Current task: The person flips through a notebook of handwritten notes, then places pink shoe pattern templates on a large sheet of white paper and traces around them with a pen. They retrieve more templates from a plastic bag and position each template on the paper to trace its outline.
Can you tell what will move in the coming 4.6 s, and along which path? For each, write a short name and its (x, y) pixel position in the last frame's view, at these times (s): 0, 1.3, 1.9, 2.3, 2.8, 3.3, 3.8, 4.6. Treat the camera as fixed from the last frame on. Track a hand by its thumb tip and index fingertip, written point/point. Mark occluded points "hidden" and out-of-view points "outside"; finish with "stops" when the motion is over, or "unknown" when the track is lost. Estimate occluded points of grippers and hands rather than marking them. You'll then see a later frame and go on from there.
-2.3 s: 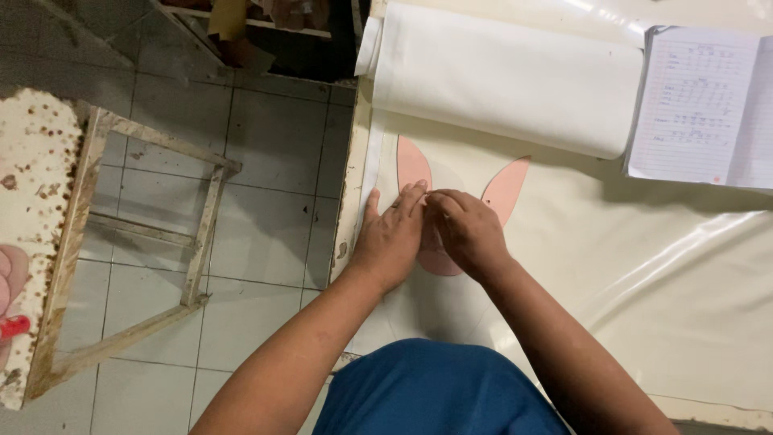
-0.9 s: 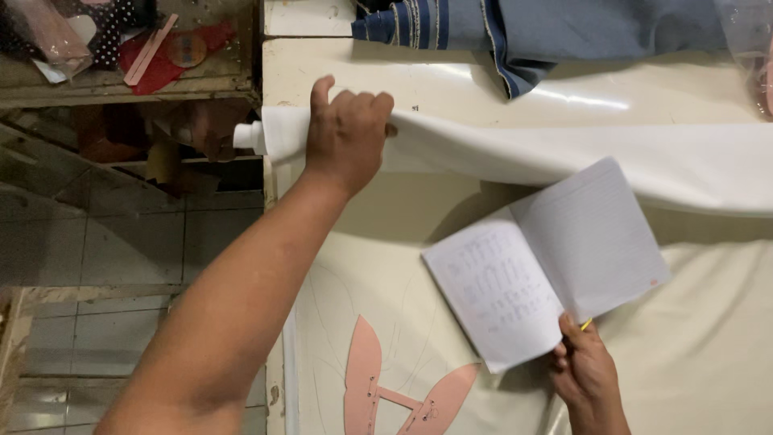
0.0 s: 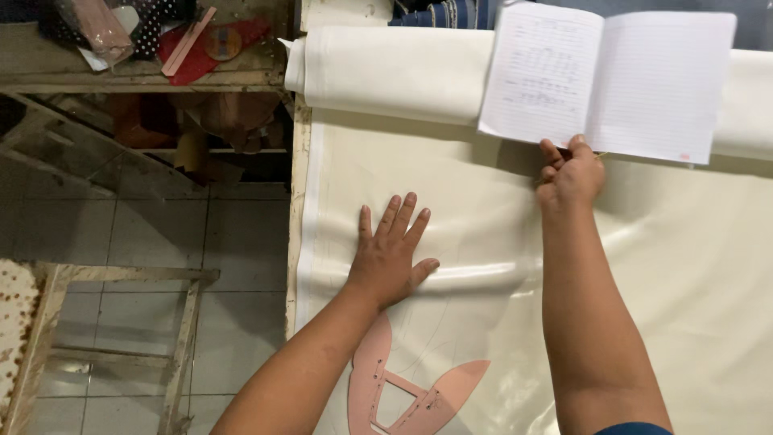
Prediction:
pink shoe pattern template: (405, 389) (405, 389) (396, 398) (381, 324) (407, 210) (401, 221) stops
open handwritten notebook: (600, 82) (595, 132) stops
thin yellow pen: (597, 153) hidden (491, 421) (456, 340) (472, 225) hidden hidden hidden
left hand: (435, 262)/(424, 210) outside/(348, 389) outside/(369, 393) (366, 367)/(374, 345) (366, 244)/(354, 197) (360, 252)/(348, 211) stops
right hand: (580, 132)/(572, 135) (693, 401)/(723, 394) (491, 391)/(459, 385) (442, 347)/(442, 334) (448, 225)/(468, 222) (453, 229)/(464, 196) stops

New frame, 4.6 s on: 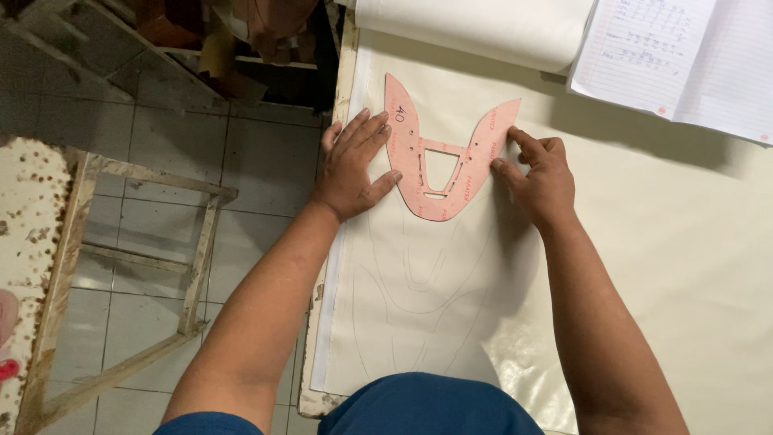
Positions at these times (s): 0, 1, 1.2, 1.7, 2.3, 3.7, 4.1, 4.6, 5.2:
pink shoe pattern template: (443, 151) (443, 154) (444, 154) (445, 153) (447, 152) (450, 154) (459, 147) (463, 157) (458, 155)
thin yellow pen: hidden hidden hidden hidden (522, 154) (504, 96) (400, 142) (396, 97) (395, 63)
left hand: (398, 177)/(388, 132) (397, 180)/(388, 135) (398, 179)/(388, 135) (400, 180)/(388, 134) (406, 182)/(400, 151) (416, 171)/(404, 144) (449, 175)/(437, 158) (435, 179)/(428, 159) (420, 186)/(423, 140)
right hand: (495, 166)/(511, 131) (495, 166)/(512, 133) (496, 166)/(511, 132) (496, 164)/(511, 131) (497, 164)/(513, 132) (492, 103)/(494, 93) (394, 143)/(395, 146) (391, 102)/(393, 110) (398, 56)/(399, 60)

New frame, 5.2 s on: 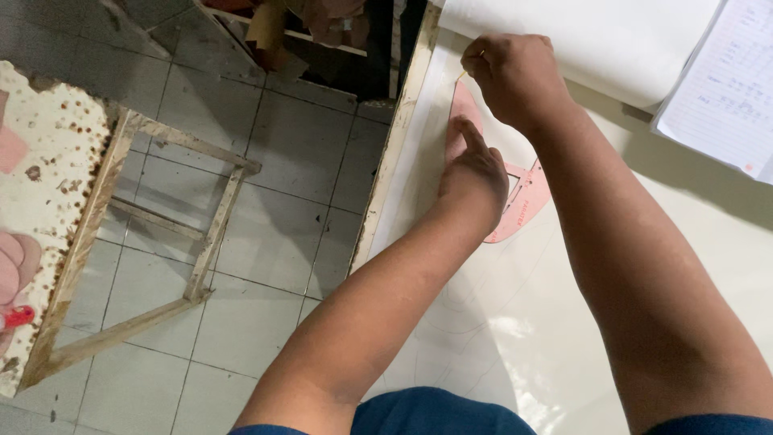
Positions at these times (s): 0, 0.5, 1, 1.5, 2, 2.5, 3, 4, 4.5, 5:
pink shoe pattern template: (512, 172) (497, 166) (497, 164) (496, 163) (502, 165) stops
thin yellow pen: (467, 68) (487, 136) (496, 155) (493, 167) (491, 198) (529, 175) (491, 196) (554, 159) (612, 123) (585, 163)
left hand: (466, 197)/(476, 150) (468, 171)/(463, 161) (461, 175)/(461, 163) (464, 178)/(467, 158) (458, 174)/(468, 153) (461, 183)/(469, 153) (459, 189)/(469, 153) (471, 188)/(508, 166) (465, 189)/(508, 166) (462, 190)/(510, 166)
right hand: (474, 60)/(473, 65) (497, 135)/(494, 136) (508, 156)/(505, 150) (503, 175)/(501, 167) (505, 207)/(500, 200) (543, 176)/(538, 175) (502, 198)/(499, 191) (557, 156)/(560, 156) (619, 118)/(618, 120) (591, 161)/(592, 161)

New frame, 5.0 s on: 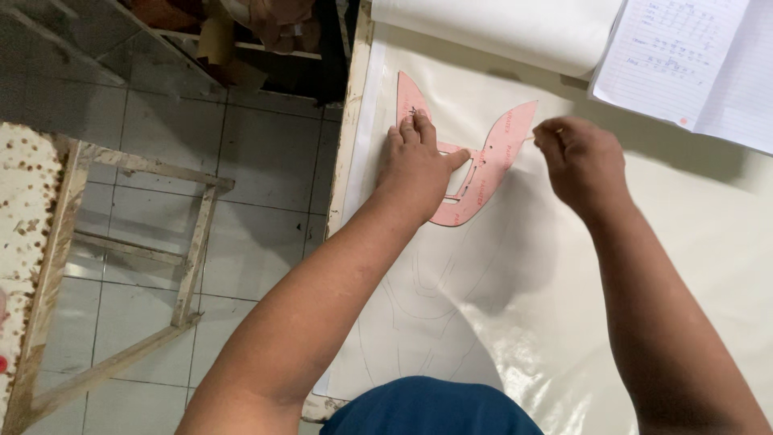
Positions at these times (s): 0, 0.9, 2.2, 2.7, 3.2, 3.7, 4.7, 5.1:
thin yellow pen: (535, 137) (466, 224) (421, 178) (411, 73) (466, 160) (439, 183) (450, 192) (450, 194)
left hand: (422, 178)/(465, 149) (416, 163)/(425, 128) (456, 153)/(442, 158) (449, 181)/(446, 152) (413, 170)/(418, 162) stops
right hand: (539, 134)/(541, 134) (473, 231)/(471, 224) (421, 183)/(418, 189) (411, 75)/(409, 84) (469, 157)/(469, 155) (448, 192)/(445, 185) (458, 193)/(457, 185) (463, 207)/(460, 198)

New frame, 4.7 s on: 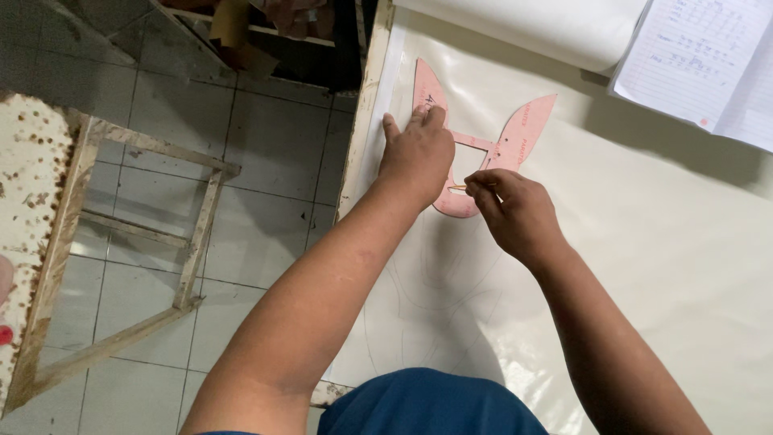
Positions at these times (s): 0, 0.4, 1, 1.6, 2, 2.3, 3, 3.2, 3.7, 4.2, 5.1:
thin yellow pen: (464, 187) (465, 190) (474, 188) (511, 177) (488, 187) (522, 157) (502, 168) (539, 145) (534, 139) (532, 150) (471, 119)
left hand: (433, 157)/(436, 157) (430, 160)/(432, 156) (430, 163)/(433, 154) (433, 158)/(436, 146) (433, 157)/(434, 145) (434, 157)/(436, 142) (434, 156)/(436, 143) (438, 154)/(439, 142) (435, 157)/(436, 144) (431, 156)/(438, 132) (430, 159)/(438, 131)
right hand: (473, 189)/(472, 181) (477, 203)/(474, 194) (488, 193)/(487, 189) (497, 181)/(497, 174) (482, 190)/(484, 186) (510, 154)/(505, 158) (492, 174)/(494, 169) (528, 142)/(521, 142) (523, 137)/(519, 138) (521, 151)/(515, 154) (460, 124)/(457, 121)

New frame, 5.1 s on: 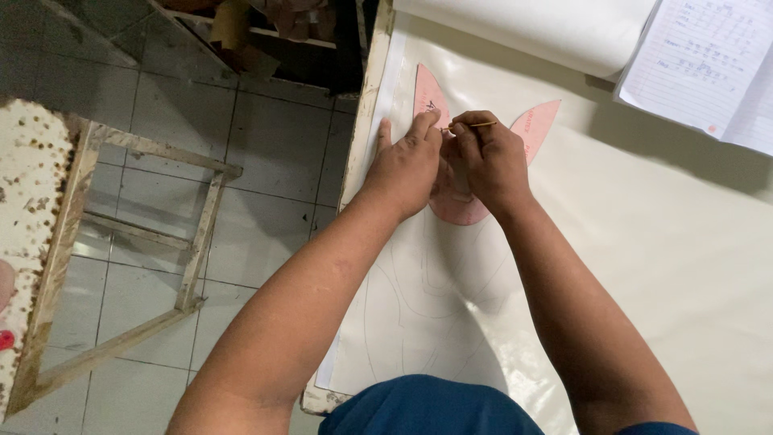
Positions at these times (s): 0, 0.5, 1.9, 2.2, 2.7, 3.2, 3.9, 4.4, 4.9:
pink shoe pattern template: (471, 151) (470, 152) (455, 215) stops
thin yellow pen: (471, 126) (471, 139) (592, 372) (595, 381) (440, 412) (434, 405) (465, 322) (463, 318) (500, 236)
left hand: (429, 166)/(436, 137) (432, 178)/(434, 139) (384, 352)/(377, 313) (382, 357)/(377, 315) (379, 362)/(375, 320) stops
right hand: (459, 130)/(456, 128) (460, 142)/(457, 143) (577, 380)/(596, 362) (583, 378)/(602, 362) (425, 411)/(417, 398) (420, 404)/(415, 394) (448, 320)/(451, 313) (444, 312)/(446, 308) (483, 220)/(478, 215)

